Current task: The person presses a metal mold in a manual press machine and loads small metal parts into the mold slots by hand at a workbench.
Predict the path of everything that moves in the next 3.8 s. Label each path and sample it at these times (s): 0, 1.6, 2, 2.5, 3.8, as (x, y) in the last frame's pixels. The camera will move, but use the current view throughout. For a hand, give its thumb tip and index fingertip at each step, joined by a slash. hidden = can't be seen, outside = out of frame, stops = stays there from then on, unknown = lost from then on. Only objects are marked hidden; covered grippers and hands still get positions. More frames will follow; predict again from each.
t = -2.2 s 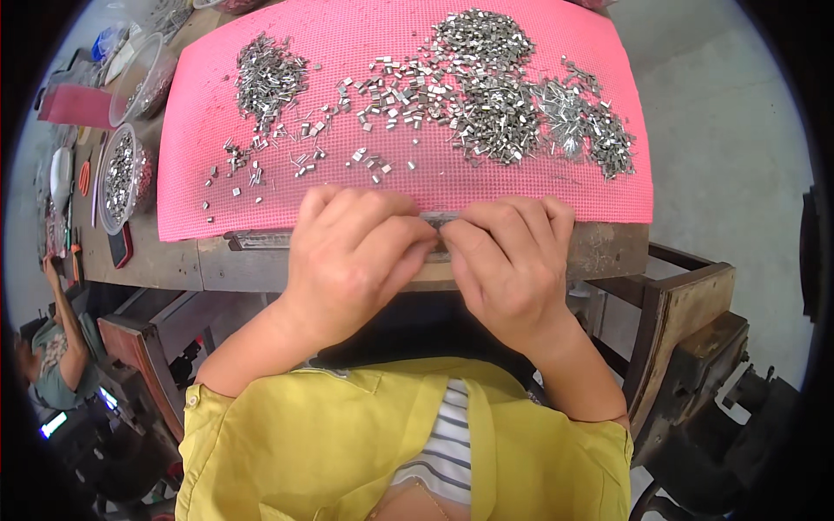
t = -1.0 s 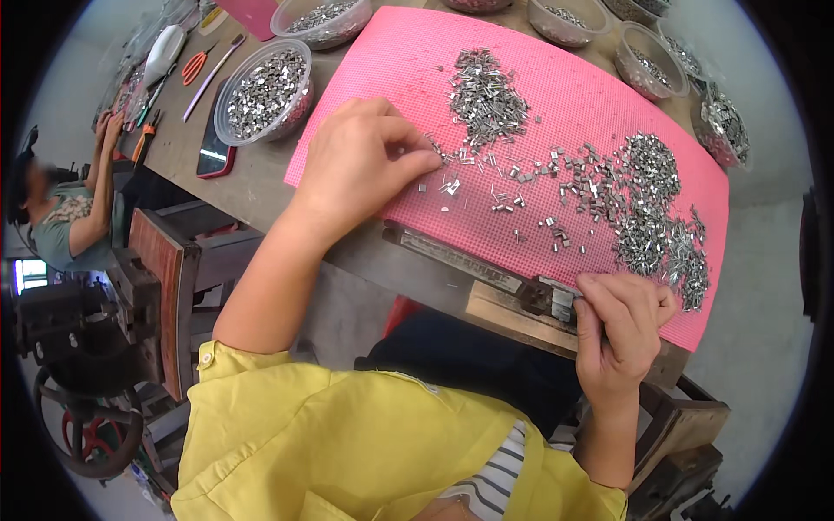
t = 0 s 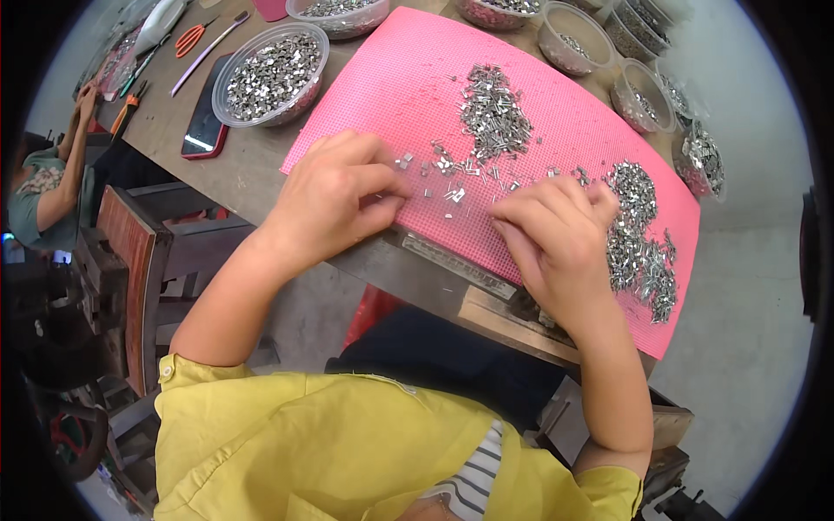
long slotted metal mold: (521, 300) (546, 314) (541, 310) (520, 302) (517, 291)
left hand: (384, 201)/(395, 190) (530, 315)/(548, 312) (529, 315)/(554, 310) (501, 303)/(532, 290) (432, 171)/(429, 162)
right hand: (506, 222)/(504, 215) (558, 333)/(572, 318) (559, 334)/(572, 318) (545, 330)/(559, 321) (517, 247)/(512, 233)

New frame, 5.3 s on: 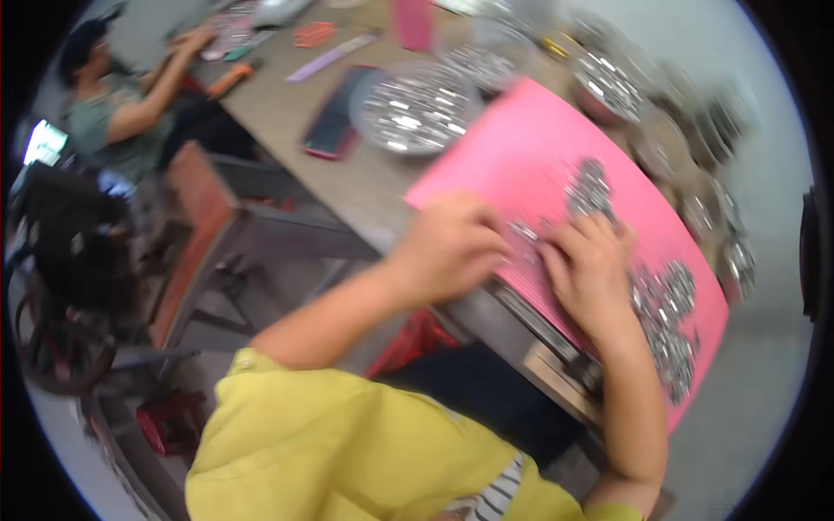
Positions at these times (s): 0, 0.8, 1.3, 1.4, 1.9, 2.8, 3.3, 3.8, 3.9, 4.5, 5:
clear plastic bowl of metal parts: (655, 148) (655, 148) (655, 148) (655, 148) (655, 148) (672, 159) (659, 146) (620, 215) (571, 195) (571, 190) (524, 154)
small silver metal piece: hidden hidden (659, 375) (663, 386) (648, 405) (644, 412) hidden hidden hidden (631, 437) (624, 426)
left hand: (496, 262)/(503, 252) (522, 270)/(519, 259) (555, 312)/(556, 305) (561, 324)/(563, 318) (562, 402)/(579, 403) (643, 181)/(639, 174) (620, 148)/(617, 142) (547, 242)/(546, 235) (520, 226)/(518, 219) (513, 209)/(516, 204) (608, 357)/(605, 350)
right hand: (550, 249)/(554, 247) (566, 249)/(576, 247) (653, 380)/(668, 368) (654, 395)/(666, 385) (645, 411)/(654, 406) (648, 415)/(649, 410) (637, 428)/(639, 424) (647, 431)/(648, 428) (642, 434)/(643, 431) (633, 438)/(634, 433) (635, 436)/(637, 432)

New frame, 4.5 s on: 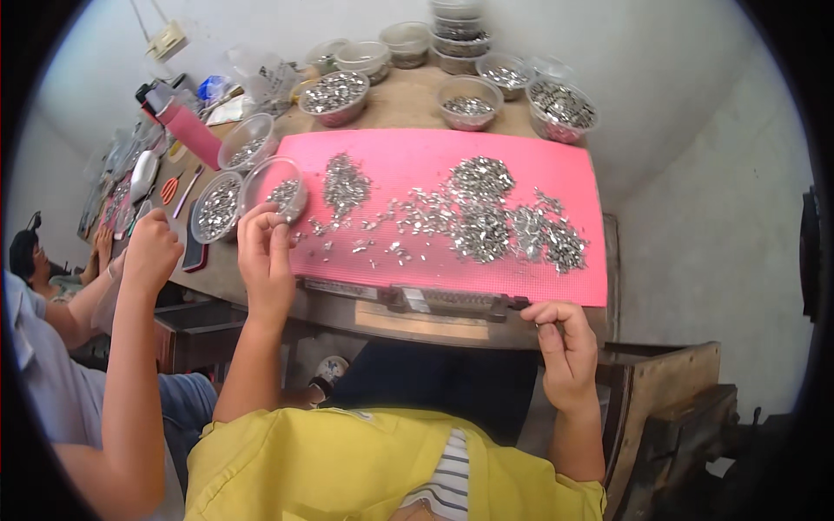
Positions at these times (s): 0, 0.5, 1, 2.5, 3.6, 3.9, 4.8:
long slotted metal mold: (410, 300) (410, 300) (410, 300) (436, 298) (419, 298) stops
clear plastic bowl of metal parts: (275, 190) (398, 100) stops
small silver metal piece: (538, 324) (518, 319) (498, 313) hidden hidden hidden hidden
left hand: (280, 225)/(283, 221) (409, 271)/(410, 268) (425, 296)/(426, 287) (420, 292)/(428, 271) (385, 296)/(391, 280) (385, 295)/(393, 284) (395, 307)/(399, 278)
right hand: (542, 323)/(538, 319) (548, 321)/(545, 316) (502, 315)/(506, 308) (472, 308)/(472, 302) (483, 306)/(483, 297) (487, 302)/(487, 293) (518, 317)/(523, 308)

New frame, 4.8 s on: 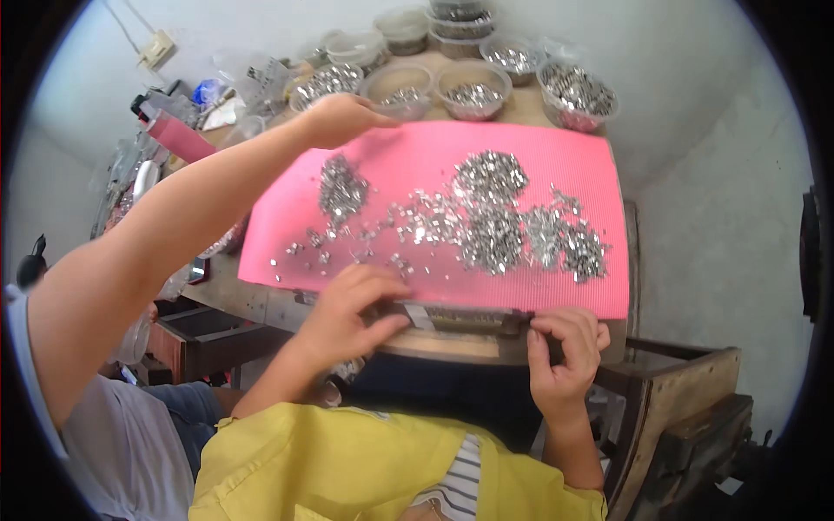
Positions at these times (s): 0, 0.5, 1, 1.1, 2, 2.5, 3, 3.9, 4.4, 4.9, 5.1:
long slotted metal mold: (424, 317) (423, 314) (431, 319) (430, 318) (427, 315) (445, 317) (440, 317) (433, 314) (426, 313) stops
left hand: (399, 320)/(403, 289) (393, 337)/(405, 297) (397, 336)/(406, 304) (397, 335)/(405, 305) (402, 332)/(411, 297) (422, 334)/(427, 298) (417, 331)/(422, 298) (332, 243)/(360, 217) (249, 515)/(302, 483) (227, 496)/outside (241, 507)/outside
right hand: (530, 331)/(535, 324) (516, 340)/(521, 315) (512, 341)/(519, 318) (512, 342)/(518, 318) (520, 343)/(528, 312) (537, 344)/(543, 313) (528, 343)/(538, 312) (528, 343)/(536, 313) stops

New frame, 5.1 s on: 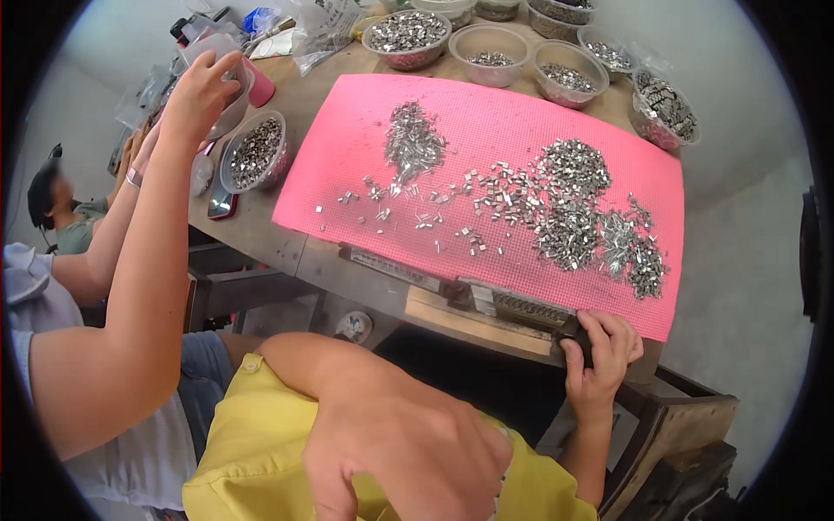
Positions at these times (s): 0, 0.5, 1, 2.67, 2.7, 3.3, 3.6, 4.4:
long slotted metal mold: (472, 297) (467, 299) (464, 299) (470, 297) (472, 298) (474, 299) (478, 302) (497, 302)
left hand: outside outside outside (350, 501)/(414, 509) (354, 505)/(415, 509) (373, 220)/(368, 202) (368, 214)/(363, 187) (287, 134)/(276, 133)
right hand: (563, 343)/(580, 316) (559, 344)/(578, 316) (557, 343)/(576, 317) (560, 345)/(579, 318) (560, 345)/(579, 318) (562, 347)/(581, 319) (567, 347)/(585, 318) (581, 346)/(597, 322)

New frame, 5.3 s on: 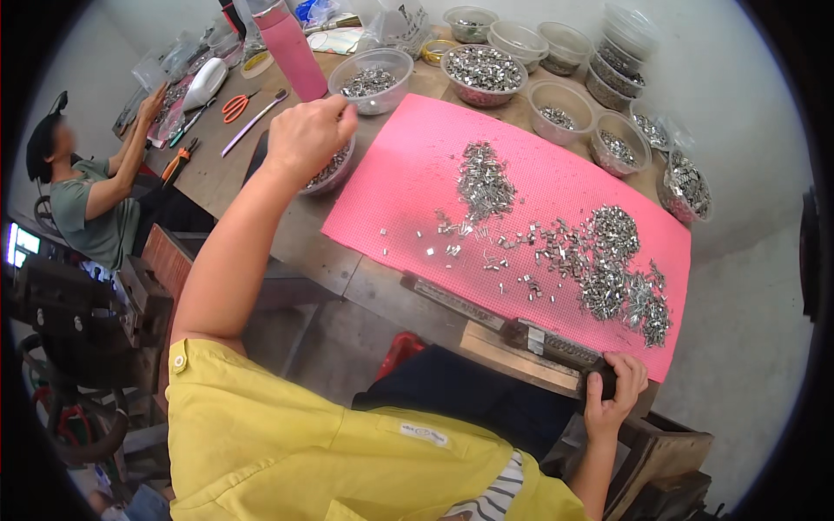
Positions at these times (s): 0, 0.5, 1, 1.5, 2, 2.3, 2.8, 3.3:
long slotted metal mold: (522, 338) (522, 339) (527, 345) (531, 352) (527, 348) (521, 344) (513, 336) (506, 336)
handful of small metal parts: (326, 133) (422, 185) stops
left hand: (353, 110)/(338, 118) (438, 183)/(421, 179) (432, 177)/(427, 173) (432, 178)/(427, 169) (434, 173)/(435, 146) (418, 157)/(425, 138) (409, 158)/(424, 144) (334, 74)/(319, 77)

